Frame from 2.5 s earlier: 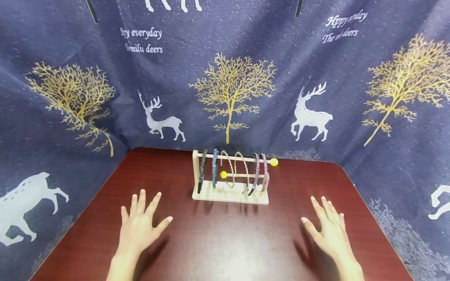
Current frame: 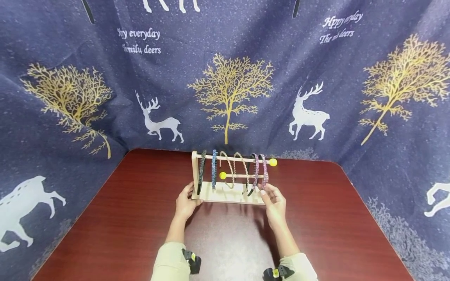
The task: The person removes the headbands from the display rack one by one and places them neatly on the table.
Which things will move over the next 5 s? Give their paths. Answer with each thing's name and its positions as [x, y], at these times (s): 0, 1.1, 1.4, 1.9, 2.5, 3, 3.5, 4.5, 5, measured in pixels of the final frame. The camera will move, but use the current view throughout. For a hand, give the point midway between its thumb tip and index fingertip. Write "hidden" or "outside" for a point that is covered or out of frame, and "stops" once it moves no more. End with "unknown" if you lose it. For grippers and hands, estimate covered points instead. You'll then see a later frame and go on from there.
light pink glitter headband: [265, 169] [273, 163] [275, 160] [282, 153] [288, 158] [286, 161] [282, 168] [279, 177] [279, 177]
right hand: [263, 189] [270, 185] [274, 182] [282, 174] [284, 174] [284, 177] [280, 180] [274, 187] [276, 184]

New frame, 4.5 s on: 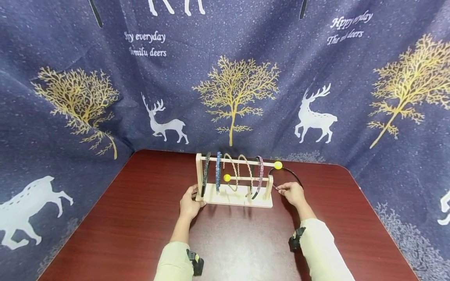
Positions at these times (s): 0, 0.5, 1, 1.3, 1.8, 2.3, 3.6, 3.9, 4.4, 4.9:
purple-pink glitter headband: [261, 173] [261, 173] [261, 173] [261, 173] [261, 173] [261, 174] [278, 158] [284, 155] [294, 160] [301, 167]
right hand: [279, 190] [281, 187] [280, 186] [275, 189] [263, 189] [259, 190] [278, 179] [285, 177] [294, 180] [300, 185]

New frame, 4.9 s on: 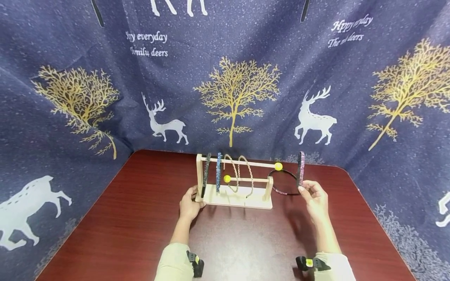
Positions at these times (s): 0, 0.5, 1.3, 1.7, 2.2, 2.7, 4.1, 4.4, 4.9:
purple-pink glitter headband: [302, 169] [310, 172] [319, 181] [318, 184] [319, 185] stops
right hand: [301, 186] [309, 187] [320, 193] [315, 193] [312, 195] [315, 192] [283, 185] [270, 184] [254, 186]

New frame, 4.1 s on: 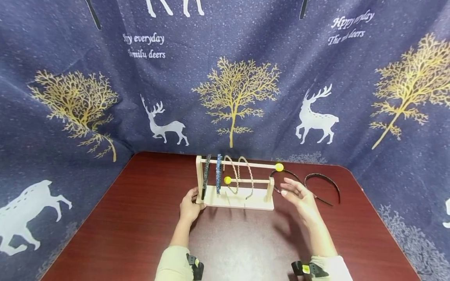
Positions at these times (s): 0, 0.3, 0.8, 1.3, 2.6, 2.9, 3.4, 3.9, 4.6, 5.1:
beige braided headband: [248, 175] [248, 175] [248, 175] [249, 176] [283, 155] [292, 161] [296, 184] [294, 200] [293, 212] [294, 215]
right hand: [284, 186] [270, 185] [254, 187] [252, 188] [282, 173] [291, 176] [295, 195] [291, 212] [289, 226] [286, 225]

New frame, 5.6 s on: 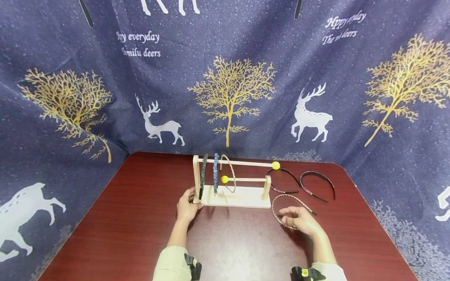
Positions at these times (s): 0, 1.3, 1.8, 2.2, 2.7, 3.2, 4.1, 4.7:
beige braided headband: [229, 173] [229, 173] [229, 173] [232, 169] [239, 164] [254, 165] [277, 162] [296, 171]
right hand: [281, 218] [242, 190] [234, 189] [234, 186] [239, 180] [255, 180] [277, 176] [291, 183]

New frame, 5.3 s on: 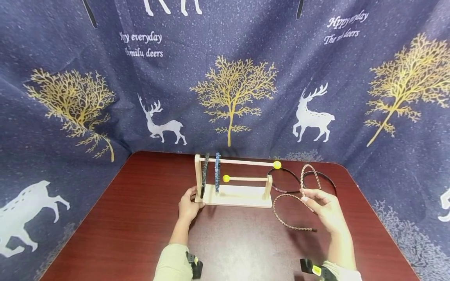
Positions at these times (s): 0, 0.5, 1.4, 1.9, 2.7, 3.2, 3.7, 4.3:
beige braided headband: [309, 184] [317, 195] [332, 216] [337, 219] [340, 217] [344, 222] stops
right hand: [303, 196] [310, 209] [327, 228] [330, 230] [329, 224] [331, 227] [322, 216] [289, 196]

